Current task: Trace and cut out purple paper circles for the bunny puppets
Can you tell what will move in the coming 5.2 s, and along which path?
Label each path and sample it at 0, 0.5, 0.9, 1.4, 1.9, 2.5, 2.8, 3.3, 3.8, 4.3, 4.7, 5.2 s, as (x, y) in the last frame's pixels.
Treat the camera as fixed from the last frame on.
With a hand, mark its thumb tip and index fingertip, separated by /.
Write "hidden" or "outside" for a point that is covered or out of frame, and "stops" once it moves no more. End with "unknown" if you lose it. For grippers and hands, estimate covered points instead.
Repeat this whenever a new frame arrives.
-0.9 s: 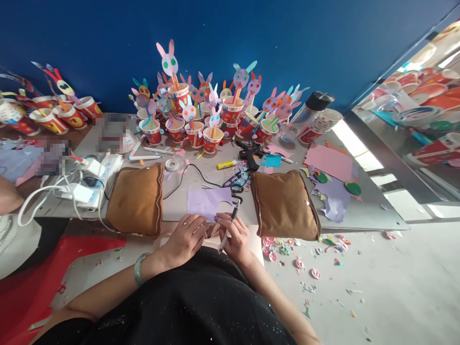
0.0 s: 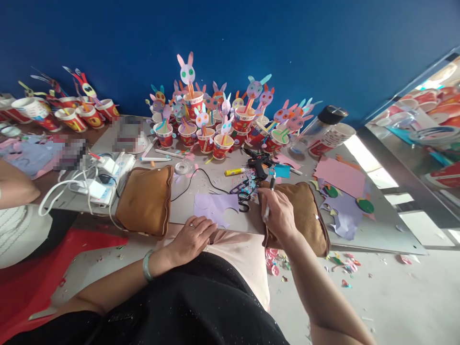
black and clear pen: (270, 196) (234, 182) (210, 207) (208, 220) (211, 220) (211, 217) (210, 215) (211, 214) (213, 216) (252, 209) (245, 219) (226, 203)
small red bottle cap: hidden hidden hidden hidden hidden (240, 175) (221, 210) (214, 211) (206, 211) stops
left hand: (207, 237)/(218, 226) (215, 241)/(215, 226) (209, 229)/(213, 228) (206, 230)/(211, 228) (207, 231)/(213, 225) (208, 230)/(212, 228) (208, 230)/(210, 227) (210, 229)/(209, 229) (212, 230)/(211, 227) (210, 238)/(212, 232) (200, 237)/(205, 232) (198, 238)/(201, 226)
right hand: (264, 200)/(256, 190) (234, 190)/(222, 172) (211, 221)/(193, 207) (239, 165)/(236, 157) (233, 152)/(234, 150) (239, 178)/(238, 176) (226, 210)/(223, 212) (220, 214)/(213, 215) (210, 225)/(210, 225) (249, 217)/(245, 208) (236, 219)/(235, 212) (208, 214)/(208, 206)

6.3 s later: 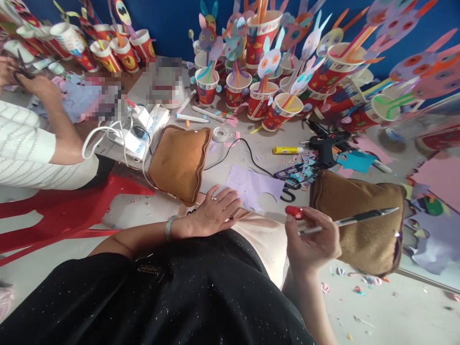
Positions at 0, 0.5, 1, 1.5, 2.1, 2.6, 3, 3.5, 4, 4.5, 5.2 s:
black and clear pen: (344, 222) (331, 227) (327, 226) (331, 224) (330, 219) (358, 228) (352, 226) (341, 219) (289, 189) (287, 183) (284, 179)
small red bottle cap: (293, 212) (277, 214) (278, 213) (279, 213) (279, 209) (296, 211) (293, 212) (287, 208) (257, 195) (251, 191) (249, 189)
light purple paper piece with traced circles: (252, 188) (252, 188) (252, 188) (246, 191) (239, 194) (238, 196) (239, 194) (240, 193) (238, 193) (232, 188) (228, 185)
left hand: (236, 219)/(239, 201) (234, 220)/(238, 205) (229, 220)/(234, 208) (233, 221)/(241, 205) (233, 219)/(236, 203) (231, 218)/(232, 215) (234, 217)/(240, 208) (239, 224)/(242, 204) stops
right hand: (287, 214)/(303, 209) (273, 213)/(280, 210) (276, 213)/(280, 210) (275, 212)/(282, 210) (275, 211)/(283, 208) (289, 213)/(302, 208) (287, 213)/(299, 209) (282, 210)/(291, 206) (258, 198)/(258, 192) (254, 194)/(255, 190) (252, 193)/(252, 189)

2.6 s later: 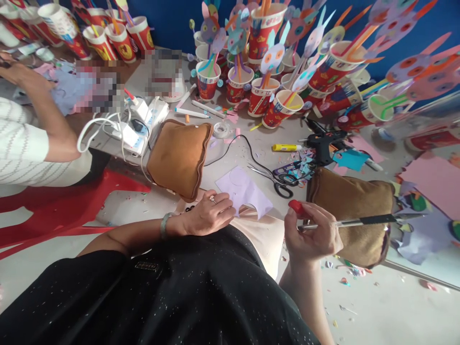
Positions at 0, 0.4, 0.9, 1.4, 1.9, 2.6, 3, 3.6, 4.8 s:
black and clear pen: (354, 222) (348, 220) (338, 214) (289, 186) (287, 179) (284, 176) (284, 175) (284, 178) (283, 201)
small red bottle cap: (295, 206) (293, 207) (286, 204) (257, 191) (252, 188) stops
light purple paper piece with traced circles: (243, 191) (243, 189) (244, 188) (242, 188) (235, 183) (231, 180) (232, 179) (235, 180) (288, 185)
left hand: (232, 213)/(232, 211) (234, 213)/(239, 204) (239, 219)/(242, 200) (242, 220)/(243, 199) (239, 216)/(242, 198) (238, 218)/(244, 198) (239, 219)/(245, 199) (241, 223)/(245, 200) (253, 220)/(238, 209)
right hand: (287, 209)/(301, 204) (286, 208)/(298, 205) (281, 206)/(291, 202) (257, 194)/(258, 188) (254, 191)/(255, 187) (251, 189)/(252, 185) (251, 190)/(251, 184) (250, 190)/(254, 181) (261, 204)/(262, 202)

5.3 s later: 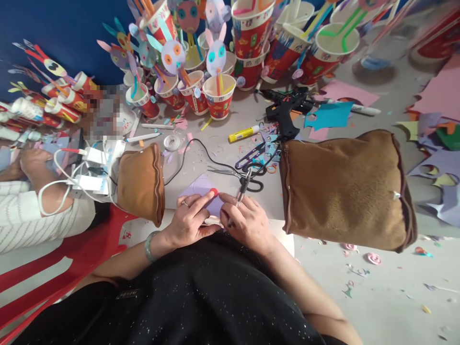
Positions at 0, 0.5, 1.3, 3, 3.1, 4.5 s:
right hand: (227, 210)/(224, 213) (227, 210)/(223, 212) (226, 209)/(225, 212) (229, 204)/(223, 204) (228, 204)/(222, 204) (216, 197)/(215, 196)

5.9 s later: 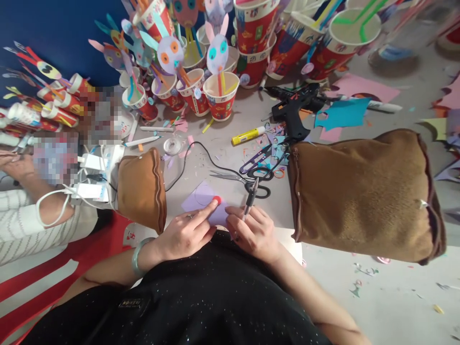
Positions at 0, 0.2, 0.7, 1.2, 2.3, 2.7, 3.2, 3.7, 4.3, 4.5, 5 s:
black and clear pen: (249, 204) (252, 207) (257, 219) (245, 184) (211, 172) (221, 172) (236, 181) (248, 204) (238, 227) (237, 230) (230, 235)
right hand: (233, 220)/(226, 221) (235, 221)/(228, 224) (245, 224)/(240, 205) (224, 187)/(227, 179) (204, 177)/(213, 180) (212, 177)/(219, 180) (224, 183)/(230, 187) (232, 200)/(233, 200) (228, 217)/(221, 221) (228, 219)/(220, 223) (223, 223)/(215, 228)

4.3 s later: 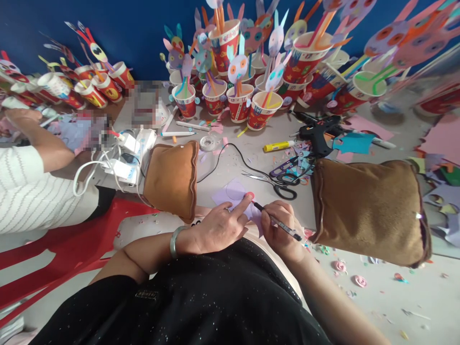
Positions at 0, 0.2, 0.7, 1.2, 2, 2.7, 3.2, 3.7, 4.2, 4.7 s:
black and clear pen: (276, 220) (275, 223) (268, 228) (262, 235) (260, 238) (285, 220) (272, 194) (293, 204) (272, 204) (269, 202)
small red bottle cap: (250, 196) (250, 196) (250, 195) (250, 196) (250, 196) (249, 196) (251, 195) (266, 199) (249, 200) (247, 199)
left hand: (246, 227)/(246, 219) (246, 227)/(246, 220) (246, 225)/(243, 219) (245, 225)/(244, 220) (242, 224)/(244, 218) (246, 228)/(242, 221) (242, 226)/(238, 219) (235, 229)/(231, 225) (236, 225)/(238, 214) (236, 225)/(237, 215)
right hand: (263, 212)/(261, 213) (263, 214)/(260, 215) (257, 218)/(254, 220) (253, 222)/(248, 221) (252, 224)/(245, 217) (267, 216)/(265, 206) (252, 199)/(253, 197) (262, 203)/(274, 202) (249, 205)/(252, 201) (247, 204)/(250, 200)

